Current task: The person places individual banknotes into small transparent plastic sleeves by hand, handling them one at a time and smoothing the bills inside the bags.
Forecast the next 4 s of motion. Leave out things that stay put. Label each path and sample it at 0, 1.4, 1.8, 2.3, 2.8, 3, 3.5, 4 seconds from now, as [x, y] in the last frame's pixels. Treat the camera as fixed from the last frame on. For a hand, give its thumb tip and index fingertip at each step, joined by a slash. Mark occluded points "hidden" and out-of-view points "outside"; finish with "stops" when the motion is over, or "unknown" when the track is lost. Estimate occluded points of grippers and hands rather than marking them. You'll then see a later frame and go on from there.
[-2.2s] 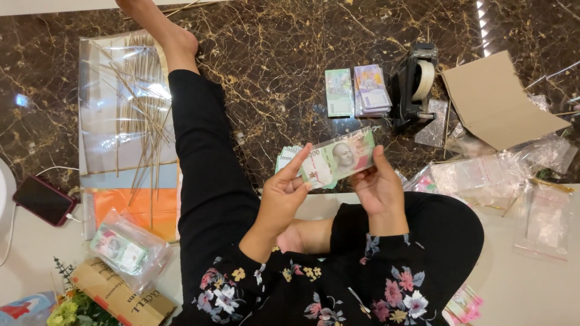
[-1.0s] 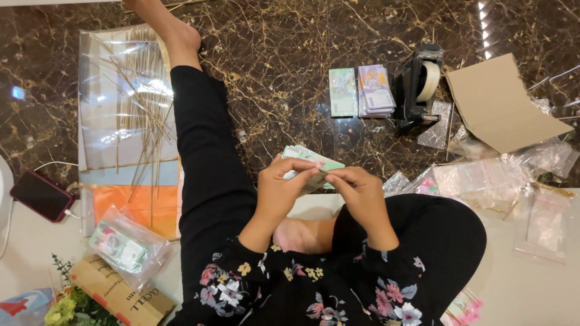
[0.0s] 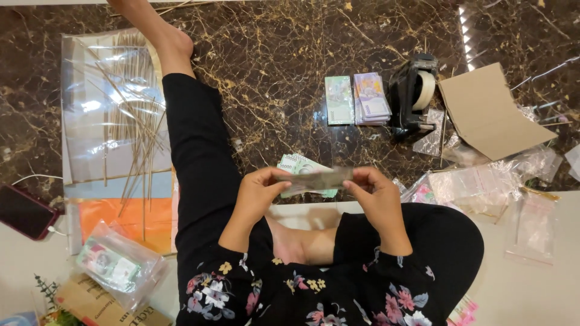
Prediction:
green banknote in clear sleeve: [315, 180] [334, 94] [335, 91] [338, 103] stops
green 20000 banknote: [308, 169] [308, 169] [308, 169] [308, 169] [310, 181] stops
left hand: [290, 187]/[290, 177] [278, 168]/[276, 159] [278, 167]/[277, 159] [279, 169]/[279, 163] [283, 180]/[283, 172] [284, 181]/[283, 171] [296, 182]/[284, 168] [290, 184]/[290, 179]
right hand: [343, 184]/[349, 175] [327, 125]/[340, 113] [331, 124]/[333, 114] [351, 164]/[354, 154] [327, 192]/[334, 171] [332, 186]/[338, 171] [332, 176]/[330, 171] [340, 170]/[344, 163]

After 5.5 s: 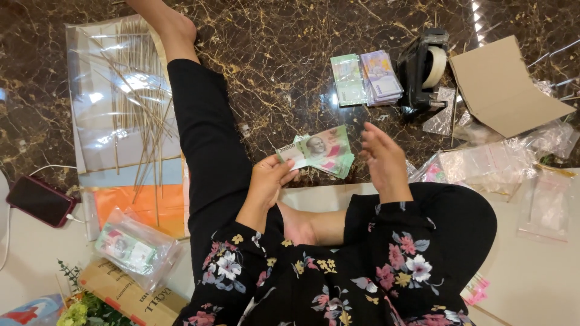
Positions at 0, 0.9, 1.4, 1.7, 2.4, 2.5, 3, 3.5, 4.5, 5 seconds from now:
green 20000 banknote: [314, 148] [325, 157] [319, 163] [323, 157] [312, 167] [310, 165] [306, 162] [317, 160] [315, 154] [326, 148]
left hand: [291, 163]/[289, 157] [283, 155]/[284, 148] [288, 155]/[289, 150] [292, 158]/[289, 145] [303, 174]/[309, 164] [299, 172]/[306, 162] [281, 166]/[284, 156] [279, 158]/[274, 143] [291, 166]/[291, 163] [305, 166]/[305, 163]
right hand: [367, 132]/[369, 123] [340, 153]/[346, 152] [333, 158]/[339, 157] [337, 152]/[342, 152] [318, 169]/[316, 165] [325, 164]/[323, 161] [355, 145]/[355, 141] [349, 158]/[352, 150] [349, 156]/[352, 149] [331, 155]/[338, 160]

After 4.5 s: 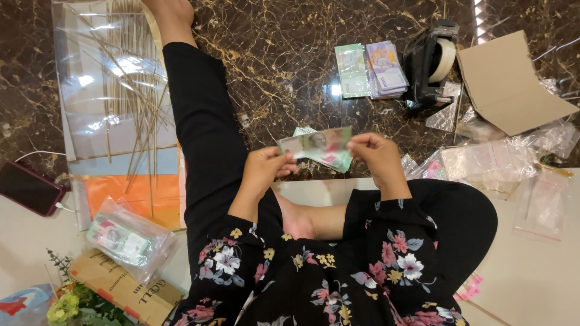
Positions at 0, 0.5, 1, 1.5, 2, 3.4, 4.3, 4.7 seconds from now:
green 20000 banknote: [314, 144] [327, 139] [321, 140] [322, 147] [323, 146] stops
clear plastic sleeve: hidden hidden hidden hidden [368, 140] [297, 142] [309, 149] [302, 147]
left hand: [289, 156]/[289, 152] [303, 156]/[304, 153] [299, 158]/[298, 155] [306, 158]/[295, 151] [311, 157]/[316, 163] [268, 137]/[261, 124] [309, 157]/[294, 132] [301, 156]/[287, 134]
right hand: [349, 148]/[352, 140] [330, 146]/[337, 151] [403, 143]/[406, 135] [400, 169]/[406, 165] [381, 130]/[386, 124] [335, 160]/[336, 151] [344, 143]/[349, 137] [341, 154]/[356, 135]

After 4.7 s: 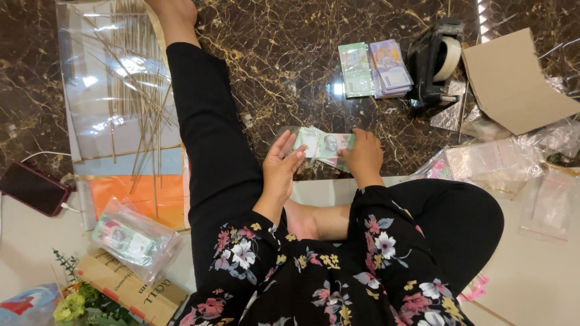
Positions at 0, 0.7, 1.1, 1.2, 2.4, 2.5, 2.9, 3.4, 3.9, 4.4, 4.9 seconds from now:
clear plastic sleeve: [303, 145] [285, 131] [276, 127] [276, 126] [284, 129] [284, 128] [287, 128] [290, 125] [297, 121] stops
left hand: [301, 153]/[287, 132] [281, 138]/[272, 124] [278, 134]/[269, 119] [276, 135]/[265, 118] [301, 148]/[288, 122] [303, 147]/[280, 111] [308, 149]/[265, 101] [308, 148]/[261, 101] [316, 151]/[257, 107] [313, 147]/[303, 131] [320, 148]/[314, 138]
right hand: [342, 152]/[356, 132] [351, 146]/[354, 138] [345, 157]/[350, 150] [347, 157]/[352, 150] [351, 161]/[356, 150] [348, 161]/[354, 150] [346, 161]/[353, 151] [343, 162]/[350, 150] [338, 163]/[343, 153] stops

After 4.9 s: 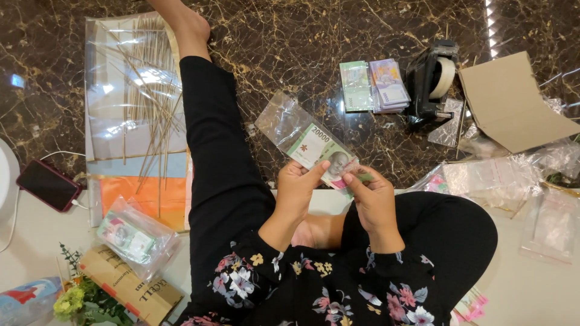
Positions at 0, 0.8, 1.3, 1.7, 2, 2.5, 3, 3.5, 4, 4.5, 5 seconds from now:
green 20000 banknote: [330, 158] [350, 162] [356, 164] [349, 163] [349, 162] [351, 159] [346, 157] stops
clear plastic sleeve: [305, 139] [317, 147] [329, 151] [317, 148] [316, 148] [325, 144] [319, 144] [321, 146] [316, 146] stops
left hand: [327, 163]/[322, 154] [311, 155]/[310, 143] [268, 143]/[267, 125] [330, 168]/[316, 152] [333, 167]/[325, 154] [336, 170]/[332, 159] [333, 169]/[328, 145] [342, 170]/[335, 144] [337, 171]/[329, 145] [337, 170]/[328, 144] [337, 174]/[329, 148]
right hand: [345, 175]/[348, 167] [355, 172]/[367, 155] [364, 174]/[375, 158] [358, 174]/[368, 159] stops

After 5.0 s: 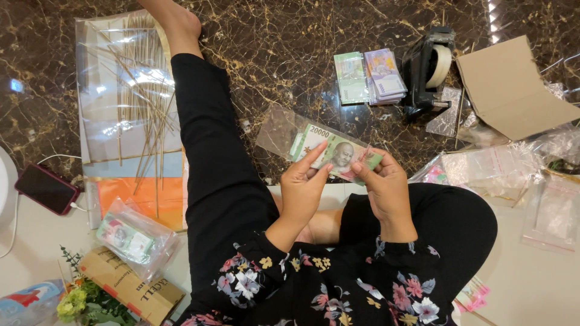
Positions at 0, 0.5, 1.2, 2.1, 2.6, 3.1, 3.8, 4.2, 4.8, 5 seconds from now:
green 20000 banknote: [339, 153] [329, 151] [346, 156] [335, 155] [331, 154] [326, 152] [322, 150] stops
left hand: [333, 168]/[323, 143] [322, 164]/[312, 138] [339, 171]/[330, 145] [328, 166]/[323, 143] [327, 166]/[321, 143] [327, 165]/[321, 140] [328, 166]/[320, 141] [327, 167]/[320, 142] [324, 164]/[315, 137] [326, 164]/[316, 137]
right hand: [353, 164]/[363, 150] [376, 156]/[372, 151] [352, 165]/[363, 156] [347, 165]/[356, 159] [349, 166]/[359, 157] [351, 167]/[358, 156] [353, 167]/[360, 154] [350, 166]/[367, 149] [363, 161]/[362, 153] [356, 164]/[359, 155]

